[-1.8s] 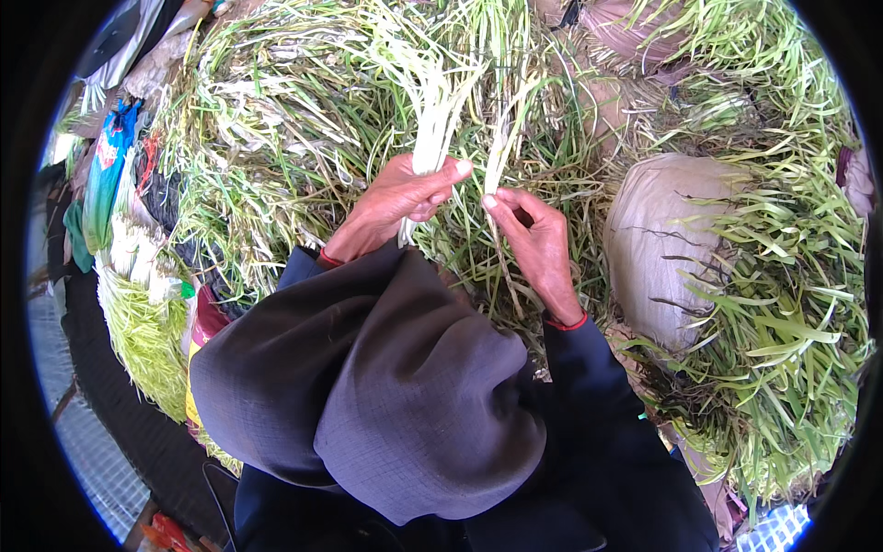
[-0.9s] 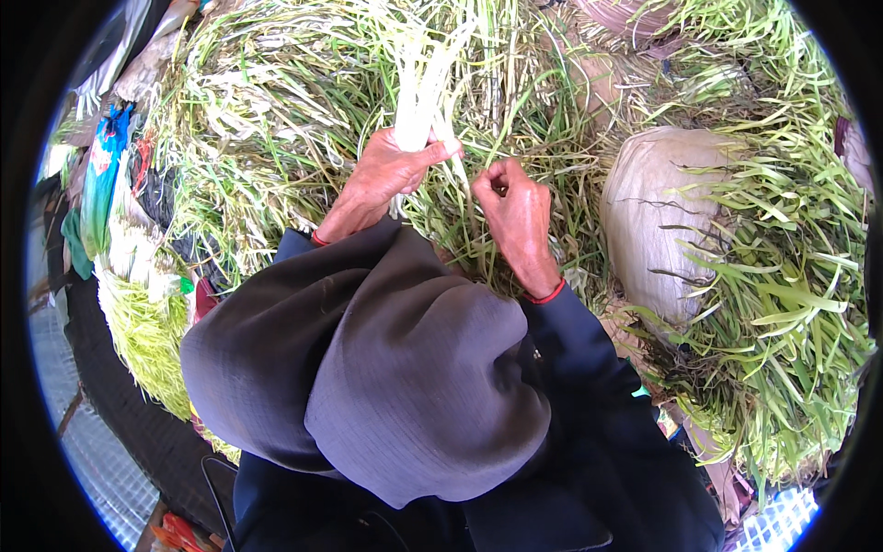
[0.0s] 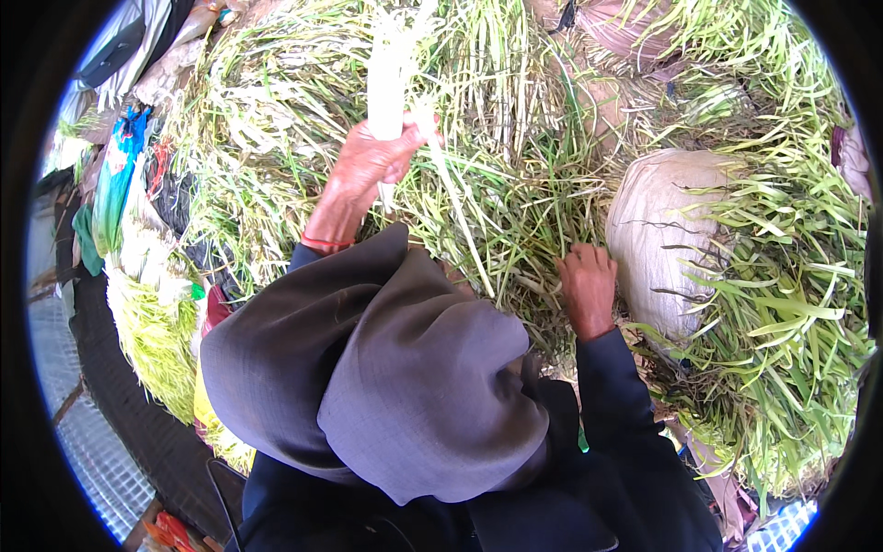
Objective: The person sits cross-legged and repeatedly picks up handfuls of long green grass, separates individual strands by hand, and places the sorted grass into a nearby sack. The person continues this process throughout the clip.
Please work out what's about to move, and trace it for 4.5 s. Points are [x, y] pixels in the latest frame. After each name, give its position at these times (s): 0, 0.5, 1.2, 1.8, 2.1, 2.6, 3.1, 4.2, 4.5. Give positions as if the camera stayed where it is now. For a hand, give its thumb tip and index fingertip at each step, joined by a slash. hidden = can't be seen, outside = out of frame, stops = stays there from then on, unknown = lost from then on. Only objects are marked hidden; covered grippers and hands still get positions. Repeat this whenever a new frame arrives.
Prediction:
bunch of pale peeled stalks: [388, 97] [426, 120] [442, 143] [445, 145] [420, 119] [391, 100] [395, 93] [327, 7] [393, 84]
single long green stalk: [446, 177] [469, 182] [524, 185] [480, 191] [458, 184] [436, 163] [440, 151] hidden hidden
left hand: [422, 131]/[425, 125] [455, 148]/[456, 153] [467, 172]/[459, 188] [472, 172]/[476, 185] [443, 142]/[454, 149] [410, 109]/[425, 109] [412, 99]/[436, 102] [347, 12]/[381, 15] [412, 82]/[430, 95]
right hand: [563, 260]/[569, 262] [471, 192]/[453, 202] [530, 193]/[507, 194] [478, 211]/[468, 220] [504, 231]/[486, 259] [554, 279]/[561, 270] [456, 253]/[448, 265] [525, 125]/[529, 127] [518, 107]/[526, 111]

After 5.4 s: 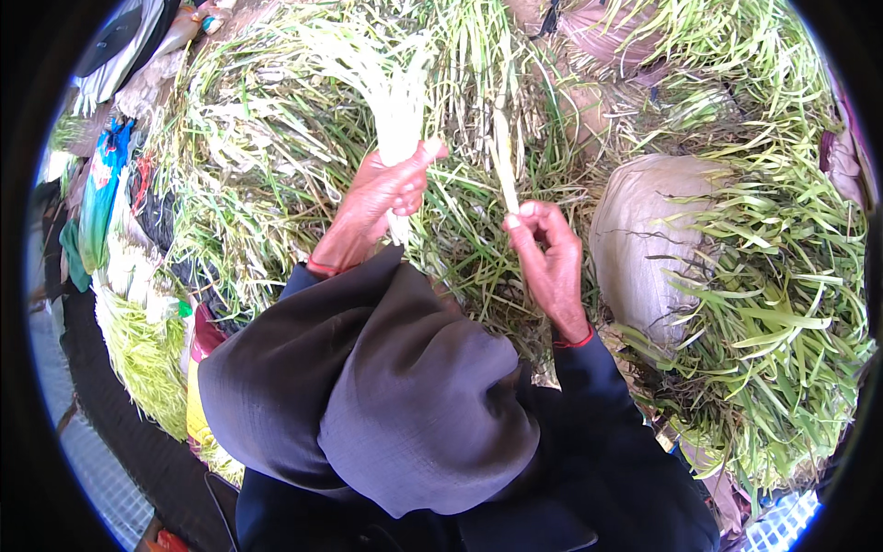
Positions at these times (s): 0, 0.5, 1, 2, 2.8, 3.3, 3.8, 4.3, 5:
bunch of pale peeled stalks: [399, 127] [426, 158] [430, 161] [435, 164] [401, 146] [366, 120] [383, 116] [416, 148] [373, 120]
single long green stalk: [505, 163] [469, 193] [470, 194] [463, 191] [459, 187] [456, 192] [453, 203] [452, 204] [444, 191]
left hand: [432, 144]/[442, 156] [457, 184]/[455, 188] [462, 191]/[460, 191] [467, 190]/[465, 193] [439, 169]/[446, 177] [401, 143]/[404, 148] [413, 137]/[419, 140] [446, 168]/[453, 176] [403, 139]/[411, 137]
right hand: [511, 219]/[518, 211] [471, 235]/[471, 227] [483, 204]/[457, 212] [474, 210]/[471, 205] [545, 223]/[540, 230] [573, 278]/[568, 290] [551, 317]/[559, 317] [454, 229]/[453, 219] [514, 256]/[510, 268]

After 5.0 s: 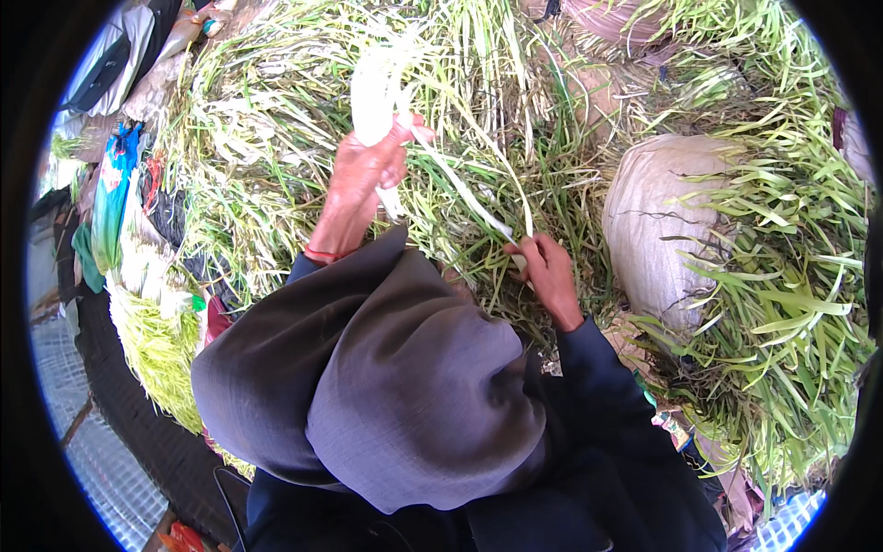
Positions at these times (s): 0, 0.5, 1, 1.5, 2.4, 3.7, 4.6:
bunch of pale peeled stalks: [374, 105] [374, 84] [368, 88] [353, 70] [390, 95] [441, 134] [438, 135]
single long green stalk: [448, 172] [442, 164] [428, 151] hidden hidden hidden hidden
single long green stalk: hidden hidden hidden hidden [557, 88] [483, 172] [480, 169]
left hand: [405, 122]/[414, 121] [394, 101]/[409, 98] [384, 92]/[419, 91] [370, 77]/[403, 80] [408, 102]/[422, 121] [473, 164]/[468, 162] [474, 164]/[468, 167]
right hand: [525, 239]/[521, 252] [547, 246]/[550, 233] [464, 245]/[463, 240] [465, 161]/[459, 164] [560, 112]/[563, 110] [491, 188]/[477, 186] [487, 184]/[488, 173]

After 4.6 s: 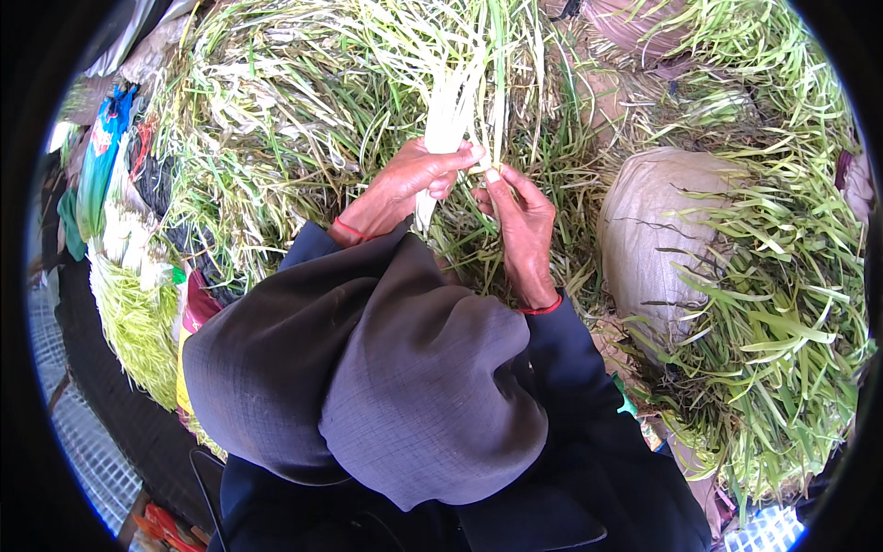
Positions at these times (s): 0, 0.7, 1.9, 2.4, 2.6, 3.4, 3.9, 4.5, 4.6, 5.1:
bunch of pale peeled stalks: [447, 121] [451, 122] [453, 122] [446, 115] [445, 116] [422, 91] [383, 45] [391, 46] [396, 47] [385, 44]
single long green stalk: [486, 160] [490, 161] [487, 168] [480, 164] [480, 168] [484, 177] [477, 164] [458, 143] [458, 138] [467, 123]
left hand: [481, 154]/[474, 158] [480, 156]/[474, 158] [484, 157]/[477, 160] [474, 146]/[476, 152] [474, 149]/[478, 153] [451, 120]/[458, 121] [404, 59]/[416, 58] [411, 62]/[427, 61] [415, 66]/[432, 64] [400, 51]/[431, 53]
right hand: [492, 176]/[493, 165] [496, 175]/[494, 162] [494, 162]/[489, 166] [521, 172]/[506, 170] [519, 180]/[498, 185] [553, 274]/[536, 283] [568, 326]/[562, 335] [578, 287]/[586, 275] [557, 247]/[553, 236] [502, 259]/[480, 260]

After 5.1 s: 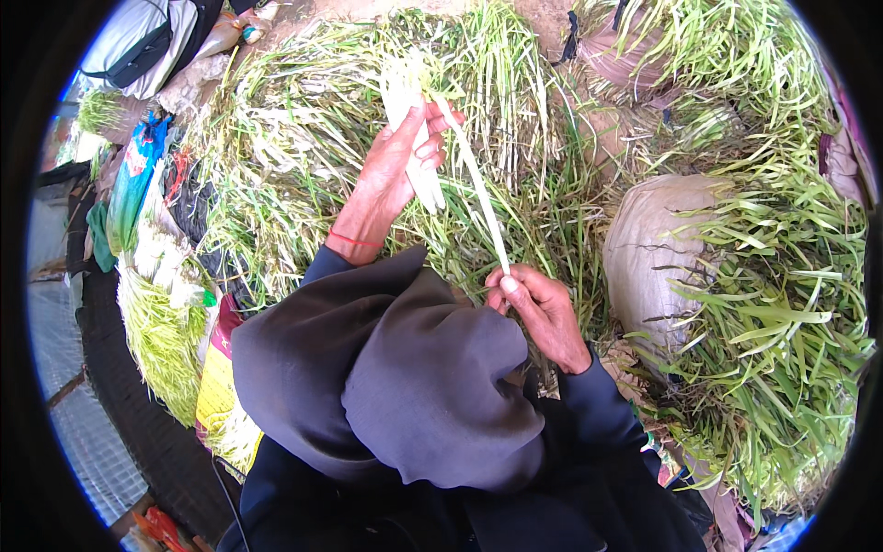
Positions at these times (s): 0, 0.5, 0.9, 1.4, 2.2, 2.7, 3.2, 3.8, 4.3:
bunch of pale peeled stalks: [403, 99] [397, 103] [357, 62] [420, 125] [468, 159] [459, 158] [459, 160] [446, 151] [429, 134]
single long green stalk: [472, 166] [437, 125] hidden hidden hidden hidden hidden hidden hidden
single long green stalk: hidden hidden hidden [544, 121] [504, 193] [501, 204] [505, 214] [492, 206] [483, 189]
left hand: [416, 106]/[442, 106] [420, 107]/[445, 108] [386, 77]/[410, 81] [434, 132]/[447, 147] [490, 175]/[492, 194] [490, 195]/[481, 193] [491, 194]/[486, 195] [473, 180]/[469, 181] [460, 158]/[456, 160]
right hand: [505, 280]/[487, 283] [449, 185]/[456, 187] [533, 156]/[531, 157] [541, 147]/[549, 151] [516, 254]/[524, 248] [507, 254]/[517, 248] [512, 214]/[504, 212] [523, 284]/[529, 292] [565, 369]/[575, 368]

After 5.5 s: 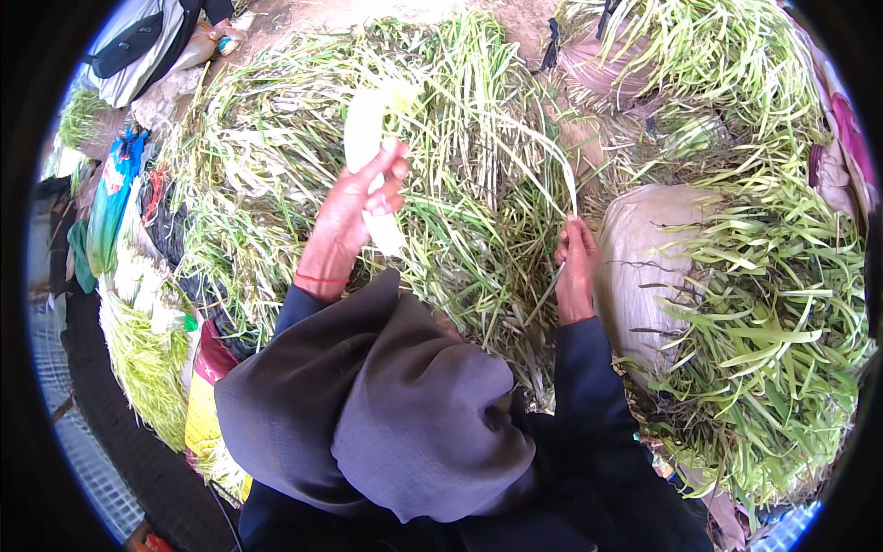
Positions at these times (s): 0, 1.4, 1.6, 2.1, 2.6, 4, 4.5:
bunch of pale peeled stalks: [367, 132] [337, 96] [363, 112] [373, 117] [308, 111] [390, 396] [324, 409]
single long green stalk: [568, 172] [421, 179] [431, 190] [433, 205] [355, 149] hidden hidden
left hand: [397, 150]/[412, 158] [361, 99]/[378, 101] [387, 117]/[401, 120] [396, 121]/[415, 125] [331, 88]/[373, 90] [224, 491]/[204, 499] [174, 486]/[165, 478]
right hand: [566, 219]/[565, 214] [548, 354]/[553, 339] [568, 347]/[574, 322] [467, 309]/[456, 308] [376, 258]/[378, 250] [544, 308]/[478, 280] [519, 256]/[507, 278]

